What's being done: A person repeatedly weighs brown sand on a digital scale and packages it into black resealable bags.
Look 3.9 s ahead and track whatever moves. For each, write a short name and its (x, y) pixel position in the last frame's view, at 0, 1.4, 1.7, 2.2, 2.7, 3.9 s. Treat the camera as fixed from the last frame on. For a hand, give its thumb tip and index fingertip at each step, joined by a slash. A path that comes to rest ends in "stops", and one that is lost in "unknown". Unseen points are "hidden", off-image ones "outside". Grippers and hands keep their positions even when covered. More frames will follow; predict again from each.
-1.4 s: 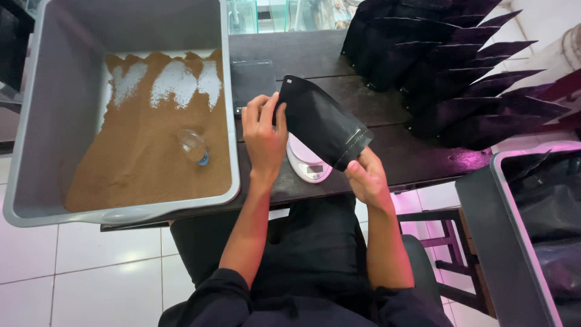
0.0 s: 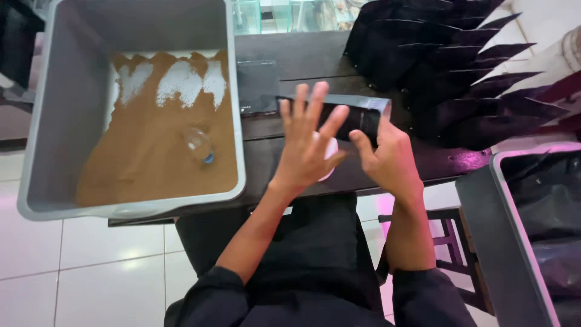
black resealable pouch: (350, 116) (138, 149) (99, 170) (123, 130) (107, 132) (90, 138)
clear bottle scoop with blue cap: (200, 145) (200, 145) (200, 145) (200, 145) (200, 145) (169, 163)
left hand: (353, 151)/(345, 106) (159, 139)/(71, 102) (160, 144)/(87, 111) (157, 136)/(80, 116) (148, 130)/(45, 119) (130, 141)/(33, 121)
right hand: (352, 130)/(362, 127) (154, 150)/(144, 136) (150, 150)/(133, 146) (128, 115)/(104, 102) (105, 116)/(63, 114) (178, 173)/(175, 166)

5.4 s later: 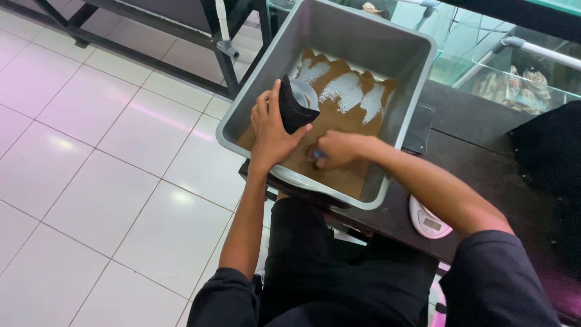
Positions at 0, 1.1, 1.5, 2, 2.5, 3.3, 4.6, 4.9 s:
clear bottle scoop with blue cap: (314, 153) (337, 85) (316, 156) (357, 86) (324, 74) (347, 120) (326, 150) (354, 103)
left hand: (310, 126)/(277, 79) (315, 127)/(284, 83) (311, 128)/(280, 81) (314, 132)/(284, 82) stops
right hand: (312, 168)/(323, 161) (351, 90)/(345, 73) (319, 173)/(330, 164) (374, 79)/(365, 74) (348, 82)/(341, 58) (355, 128)/(345, 120) (326, 161)/(333, 157) (368, 101)/(362, 95)

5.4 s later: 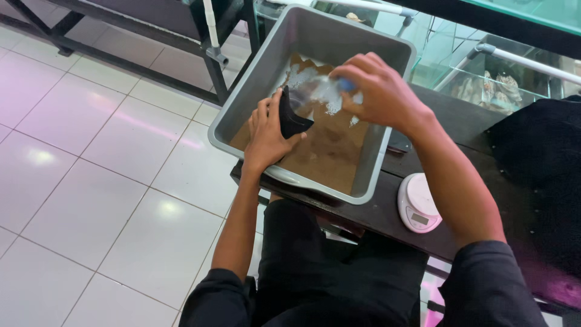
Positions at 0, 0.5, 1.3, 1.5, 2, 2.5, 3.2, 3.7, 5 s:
black resealable pouch: (291, 117) (290, 113) (291, 119) (288, 114) (279, 110) (284, 114) (280, 110) (279, 111) (283, 113)
clear bottle scoop with blue cap: (321, 90) (331, 163) (309, 96) (324, 78) (309, 153) (338, 77) (325, 99) (319, 137) (306, 158)
left hand: (305, 135)/(281, 89) (304, 133)/(275, 87) (307, 139)/(280, 91) (301, 132)/(271, 87) (294, 126)/(262, 83) (297, 129)/(270, 88) (294, 124)/(264, 84) (295, 125)/(262, 84) (297, 127)/(273, 85)
right hand: (339, 94)/(330, 76) (336, 175)/(342, 167) (328, 103)/(321, 80) (343, 90)/(338, 67) (310, 162)/(322, 160) (354, 69)/(346, 69) (333, 111)/(327, 96) (319, 138)/(318, 136) (310, 170)/(319, 168)

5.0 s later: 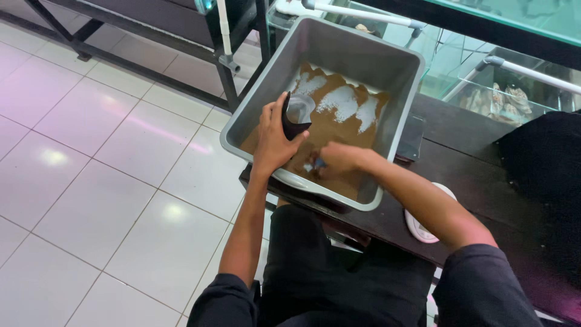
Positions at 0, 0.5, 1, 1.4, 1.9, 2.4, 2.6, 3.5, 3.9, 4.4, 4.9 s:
black resealable pouch: (294, 118) (294, 120) (298, 126) (296, 123) (314, 99) (394, 109) (438, 129) (499, 224) (502, 222) (495, 229) (501, 216)
clear bottle scoop with blue cap: (314, 163) (344, 110) (314, 101) (334, 138) (311, 157) stops
left hand: (307, 133)/(285, 91) (306, 135)/(284, 94) (311, 142)/(292, 98) (309, 136)/(287, 96) (340, 109)/(302, 71) (380, 110)/(382, 98) (425, 127)/(430, 115) (500, 214)/(504, 208) (500, 228)/(501, 208) (495, 229)/(492, 210) (496, 209)/(499, 202)
right hand: (318, 175)/(327, 173) (355, 110)/(350, 106) (329, 108)/(324, 86) (341, 141)/(338, 125) (319, 133)/(321, 107) (402, 127)/(401, 111) (444, 152)/(442, 136) (501, 245)/(506, 233) (496, 240)/(504, 230) (497, 244)/(503, 236) (508, 236)/(501, 228)

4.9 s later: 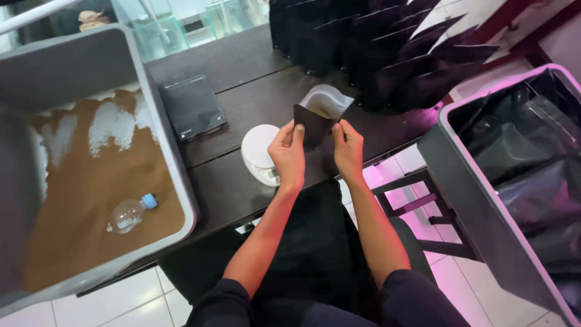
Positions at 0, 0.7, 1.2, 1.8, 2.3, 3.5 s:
black resealable pouch: (319, 118) (273, 130) (271, 129) (271, 129) (270, 129) (161, 142)
left hand: (302, 125)/(300, 117) (255, 140)/(251, 134) (223, 150)/(228, 140) (231, 153)/(233, 144) (251, 141)/(245, 133) (171, 158)/(158, 155)
right hand: (336, 127)/(328, 125) (293, 135)/(284, 134) (309, 131)/(302, 119) (306, 136)/(302, 127) (293, 134)/(291, 128) (192, 155)/(171, 118)

